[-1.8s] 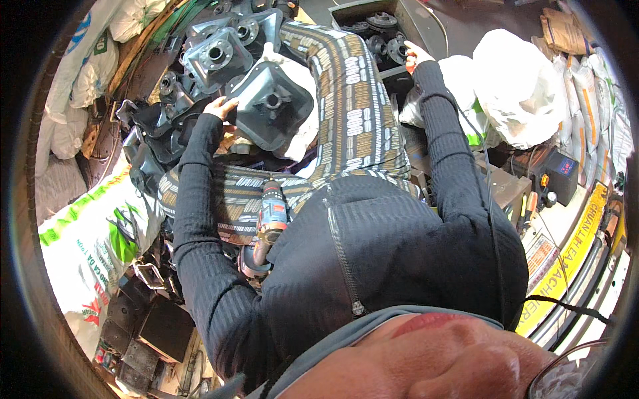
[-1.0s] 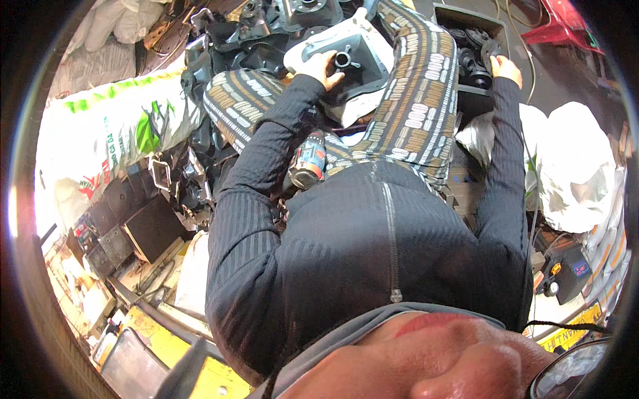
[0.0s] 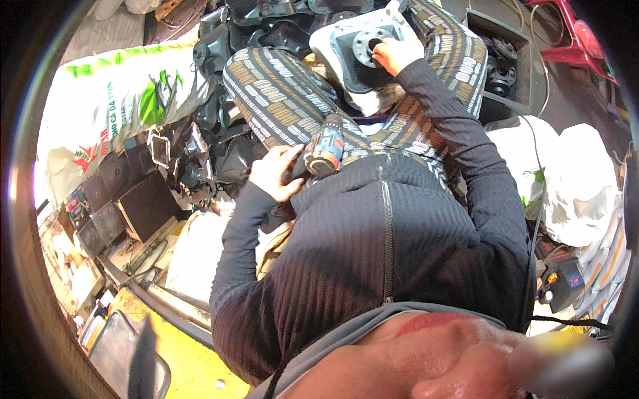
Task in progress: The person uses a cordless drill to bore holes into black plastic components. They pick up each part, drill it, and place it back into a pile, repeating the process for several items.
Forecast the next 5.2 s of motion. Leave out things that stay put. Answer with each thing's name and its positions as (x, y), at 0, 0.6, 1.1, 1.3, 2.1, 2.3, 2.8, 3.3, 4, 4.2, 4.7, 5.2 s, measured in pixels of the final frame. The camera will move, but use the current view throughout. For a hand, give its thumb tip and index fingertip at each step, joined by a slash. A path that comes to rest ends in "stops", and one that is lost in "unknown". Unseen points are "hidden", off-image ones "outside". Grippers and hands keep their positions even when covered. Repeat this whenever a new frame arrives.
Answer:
blue and red cordless drill: (323, 150) (282, 109) (340, 96) (340, 97) (322, 76) (313, 53) (324, 40) (335, 25) (320, 38) (321, 38) (337, 33) (359, 79)
handful of small screws: hidden (406, 65) (404, 78) (400, 81) hidden hidden hidden hidden hidden hidden hidden (403, 78)
left hand: (297, 175)/(298, 143) (298, 139)/(292, 115) (347, 125)/(348, 92) (349, 124)/(349, 91) (328, 105)/(328, 71) (317, 85)/(309, 60) (312, 60)/(312, 45) (318, 55)/(325, 28) (306, 62)/(309, 45) (303, 57)/(312, 48) (335, 67)/(336, 39) (359, 111)/(358, 86)
right hand: (376, 55)/(378, 51) (404, 42)/(386, 40) (403, 59)/(398, 50) (400, 59)/(397, 53) (399, 61)/(392, 60) (403, 60)/(398, 56) (383, 48)/(379, 55) (379, 44)/(376, 51) (381, 52)/(383, 58) (383, 52)/(383, 57) (391, 47)/(391, 48) (407, 60)/(406, 55)

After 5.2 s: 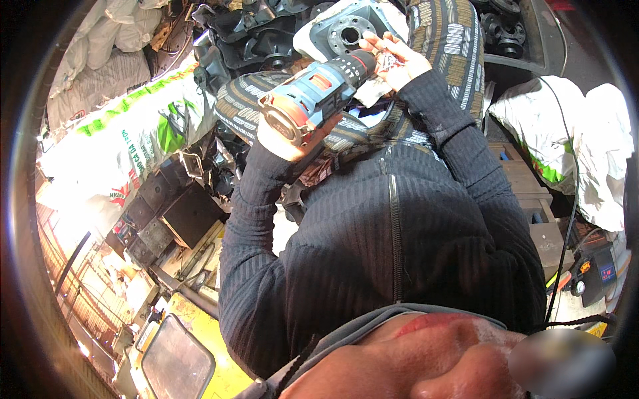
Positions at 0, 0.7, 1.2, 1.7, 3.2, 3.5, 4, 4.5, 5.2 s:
blue and red cordless drill: (315, 94) (320, 95) (301, 46) (305, 31) (299, 98) (295, 98) (298, 104) (302, 90) (310, 75)
round black plastic flange: (349, 35) (349, 35) (349, 43) (346, 49) (350, 35) stops
handful of small screws: (389, 63) (376, 64) hidden hidden (384, 77) (375, 85) (367, 80) hidden hidden
left hand: (335, 119)/(327, 94) (330, 125)/(313, 68) (305, 68)/(301, 47) (310, 52)/(302, 38) (319, 126)/(309, 95) (312, 127)/(302, 94) (314, 126)/(307, 101) (310, 115)/(298, 83) (302, 104)/(297, 90)
right hand: (388, 43)/(387, 36) (371, 40)/(358, 39) (375, 47)/(375, 47) (362, 52)/(366, 53) (381, 54)/(364, 51) (364, 64)/(353, 67) (362, 55)/(341, 60) (365, 65)/(354, 65) (369, 51)/(364, 56)

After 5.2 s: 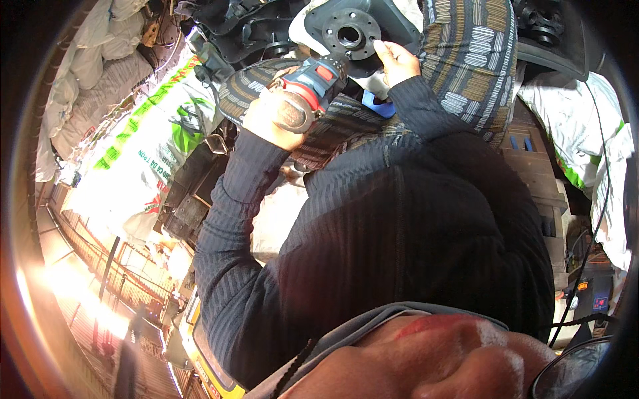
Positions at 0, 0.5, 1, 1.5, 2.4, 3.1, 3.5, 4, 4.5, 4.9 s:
blue and red cordless drill: (310, 88) (302, 83) (308, 133) (295, 132) (286, 90) (318, 73) (326, 62) (338, 148) (333, 154) (333, 154)
black plastic square horn: (355, 32) (355, 29) (357, 21) (357, 21) (357, 21) (357, 22) (355, 20) (355, 31) (216, 30) hidden
round black plastic flange: (349, 35) (349, 29) (349, 30) (349, 30) (349, 30) (348, 34) (349, 30) (346, 30) (193, 28) hidden
left hand: (306, 123)/(298, 108) (319, 109)/(305, 88) (336, 158)/(328, 129) (315, 161)/(307, 130) (308, 121)/(295, 90) (319, 100)/(312, 74) (326, 94)/(316, 58) (337, 163)/(326, 124) (200, 51)/(205, 43) (215, 11)/(210, 10)
right hand: (376, 41)/(372, 43) (375, 37)/(372, 36) (392, 71)/(376, 60) (386, 85)/(371, 77) (378, 53)/(371, 53) (363, 48)/(368, 62) (362, 50)/(368, 58) (367, 33)/(380, 42) (252, 14)/(255, 22) (436, 34)/(416, 13)

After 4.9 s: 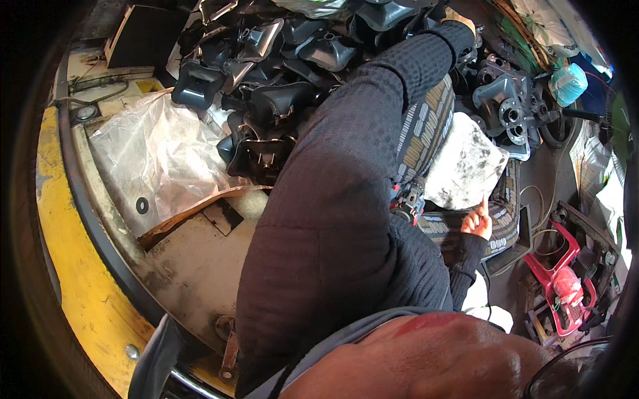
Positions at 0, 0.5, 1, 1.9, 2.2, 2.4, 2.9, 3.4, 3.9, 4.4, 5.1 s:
blue and red cordless drill: (406, 201) (406, 201) (406, 201) (406, 201) (406, 201) (406, 201) (406, 201) (406, 201) (406, 201) (406, 201) (440, 175)
black plastic square horn: hidden (327, 55) (322, 33) (470, 171) (473, 175) (476, 178) (482, 191) (485, 210) (472, 172) (471, 166) (471, 166)
round black plastic flange: hidden hidden hidden hidden hidden hidden (434, 312) (496, 167) (475, 168) stops
left hand: (469, 41)/(464, 30) (339, 46)/(328, 38) (312, 20)/(309, 19) (458, 171)/(465, 163) (466, 162)/(479, 155) (465, 168)/(479, 162) (474, 188)/(488, 181) (500, 176)/(507, 167) (458, 175)/(473, 176) (459, 170)/(473, 166) (417, 194)/(424, 176)
right hand: (488, 217)/(485, 196) (496, 243)/(497, 231) (505, 242)/(504, 234) (504, 226)/(510, 230) (526, 250)/(527, 252) (525, 290)/(521, 295) (431, 320)/(434, 312) (466, 268)/(459, 268) (417, 243)/(411, 249) (450, 243)/(445, 249) (482, 196)/(486, 180)

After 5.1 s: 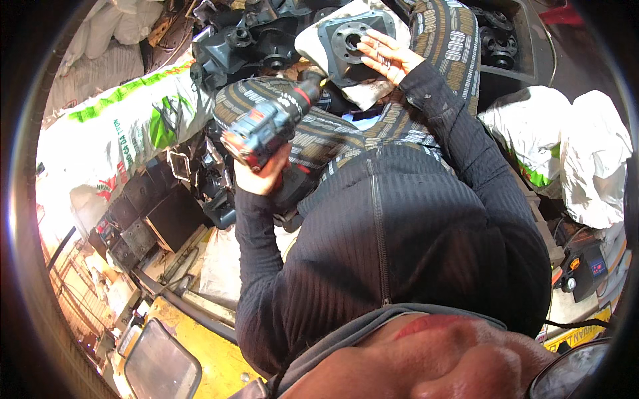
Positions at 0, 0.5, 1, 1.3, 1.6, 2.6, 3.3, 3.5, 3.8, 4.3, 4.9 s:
blue and red cordless drill: (268, 128) (302, 90) (298, 90) (300, 93) (299, 95) (313, 114) (278, 65) (285, 53) (287, 42) (289, 33) (294, 34)
handful of small screws: (385, 62) (384, 67) (381, 66) (380, 68) (380, 70) (365, 78) hidden hidden hidden hidden hidden
left hand: (290, 148)/(282, 133) (325, 112)/(315, 90) (324, 109)/(314, 93) (322, 117)/(313, 95) (319, 121)/(311, 99) (317, 144)/(306, 92) (295, 88)/(282, 64) (296, 77)/(290, 49) (300, 67)/(291, 45) (296, 59)/(287, 28) (300, 59)/(293, 34)
right hand: (383, 46)/(370, 33) (375, 49)/(361, 44) (373, 48)/(359, 47) (374, 47)/(357, 47) (369, 48)/(350, 50) (349, 56)/(337, 68) (368, 37)/(377, 39) (362, 38)/(371, 41) (362, 33)/(364, 38) (358, 31)/(362, 38) (362, 37)/(369, 43)

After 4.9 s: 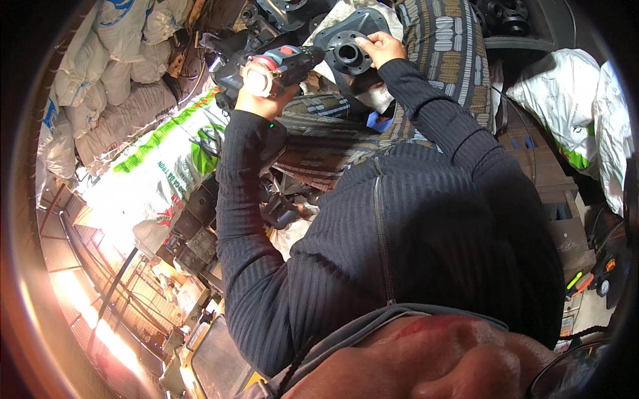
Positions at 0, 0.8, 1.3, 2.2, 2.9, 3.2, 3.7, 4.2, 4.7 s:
blue and red cordless drill: (280, 70) (288, 69) (296, 127) (296, 121) (306, 96) (270, 108) (268, 100) (276, 84) (269, 92)
black plastic square horn: (353, 50) (354, 49) (347, 53) (347, 53) (352, 47) (352, 49) (346, 49) (346, 46) (339, 45)
left hand: (296, 89)/(282, 65) (305, 91)/(293, 69) (320, 143)/(311, 124) (316, 141)/(299, 120) (320, 119)/(309, 96) (290, 127)/(281, 111) (291, 121)/(276, 97) (294, 109)/(276, 80) (287, 116)/(268, 87)
right hand: (355, 41)/(366, 43) (361, 39)/(367, 36) (368, 51)/(356, 36) (387, 67)/(380, 64) (374, 52)/(378, 52) (370, 51)/(376, 52) (366, 56)/(374, 57) (363, 53)/(373, 52) (358, 30)/(366, 37)

